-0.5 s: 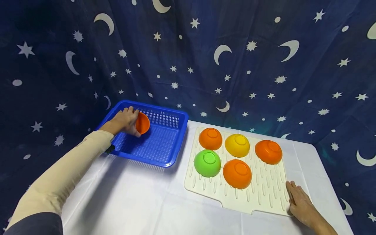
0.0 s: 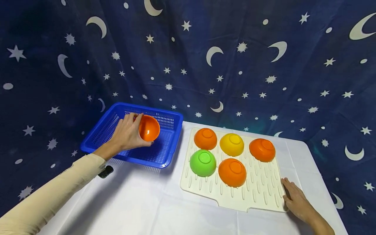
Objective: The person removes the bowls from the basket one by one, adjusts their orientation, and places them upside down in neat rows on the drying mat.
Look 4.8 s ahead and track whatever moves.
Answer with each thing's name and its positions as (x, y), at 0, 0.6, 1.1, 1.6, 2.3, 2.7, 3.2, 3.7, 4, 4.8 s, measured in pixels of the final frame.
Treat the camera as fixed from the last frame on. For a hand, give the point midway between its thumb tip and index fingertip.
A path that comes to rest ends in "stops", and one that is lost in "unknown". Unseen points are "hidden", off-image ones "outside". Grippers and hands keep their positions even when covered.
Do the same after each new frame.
orange plastic bowl: (147, 129) (159, 137) (171, 144) (192, 155) (217, 177) (233, 172) (252, 169) (265, 172) (269, 175) (270, 176)
left hand: (148, 129) (160, 137) (172, 145) (194, 156) (220, 181) (239, 190) (255, 185) (271, 188) (279, 189) (283, 205)
right hand: (286, 188) (286, 186) (278, 177) (250, 172) (225, 176) (243, 173) (264, 173) (275, 178) (278, 181) (279, 181)

